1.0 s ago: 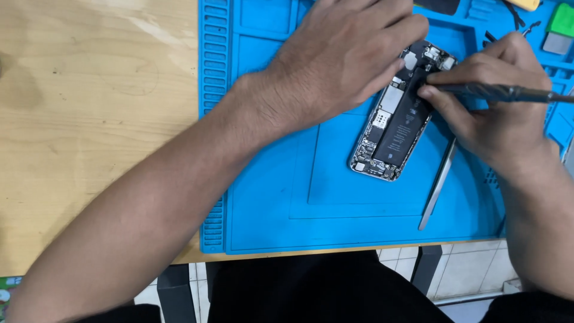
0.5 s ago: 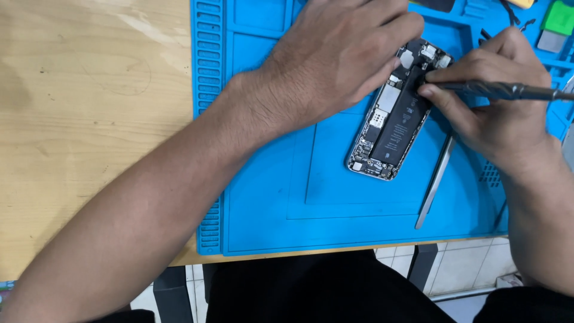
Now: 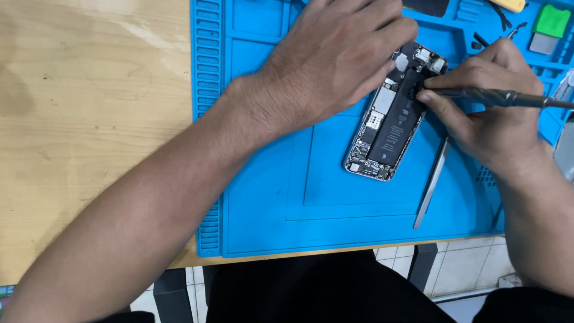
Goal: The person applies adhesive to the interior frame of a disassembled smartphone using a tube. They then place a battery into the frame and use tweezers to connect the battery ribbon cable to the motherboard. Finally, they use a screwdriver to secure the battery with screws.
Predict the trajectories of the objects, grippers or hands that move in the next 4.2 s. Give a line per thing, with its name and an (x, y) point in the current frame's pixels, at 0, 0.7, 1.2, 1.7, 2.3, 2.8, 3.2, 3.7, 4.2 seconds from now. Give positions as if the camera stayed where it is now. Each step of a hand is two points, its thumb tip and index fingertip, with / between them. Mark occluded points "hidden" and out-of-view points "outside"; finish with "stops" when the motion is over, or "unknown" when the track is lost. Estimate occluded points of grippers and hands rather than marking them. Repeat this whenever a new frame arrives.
black precision screwdriver: (498, 98) (473, 129) (483, 112) (451, 163) (442, 190) (486, 149) (508, 96) (449, 181) (481, 99)
right hand: (415, 104)/(430, 90) (396, 122)/(409, 106) (401, 102)/(415, 85) (383, 135)/(394, 122) (374, 164)/(381, 150) (401, 137)/(416, 124) (417, 99)/(435, 83) (383, 144)/(396, 132) (397, 103)/(413, 89)

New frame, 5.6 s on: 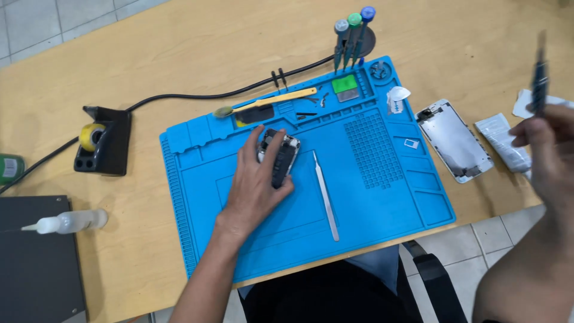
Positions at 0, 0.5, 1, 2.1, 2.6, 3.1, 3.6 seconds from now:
opened smartphone with black battery: (278, 159) (351, 124) (412, 167) (486, 219) (561, 138) (312, 118) (304, 159)
black precision screwdriver: (539, 83) (408, 207) (521, 261) (513, 246) (571, 178) (338, 133) (320, 167)
small silver SIM tray: (411, 144) (411, 144) (411, 144) hidden hidden hidden (209, 171)
left hand: (288, 178)/(284, 132) (347, 143)/(394, 107) (413, 174)/(478, 197) (417, 159)/(408, 139) (414, 137)/(412, 144) (224, 155)/(224, 146) (222, 170)/(214, 165)
right hand: (536, 118)/(528, 114) (417, 212)/(418, 207) (539, 258)/(519, 257) (504, 223)/(491, 214) (563, 150)/(554, 118) (317, 110)/(315, 121) (299, 156)/(297, 160)

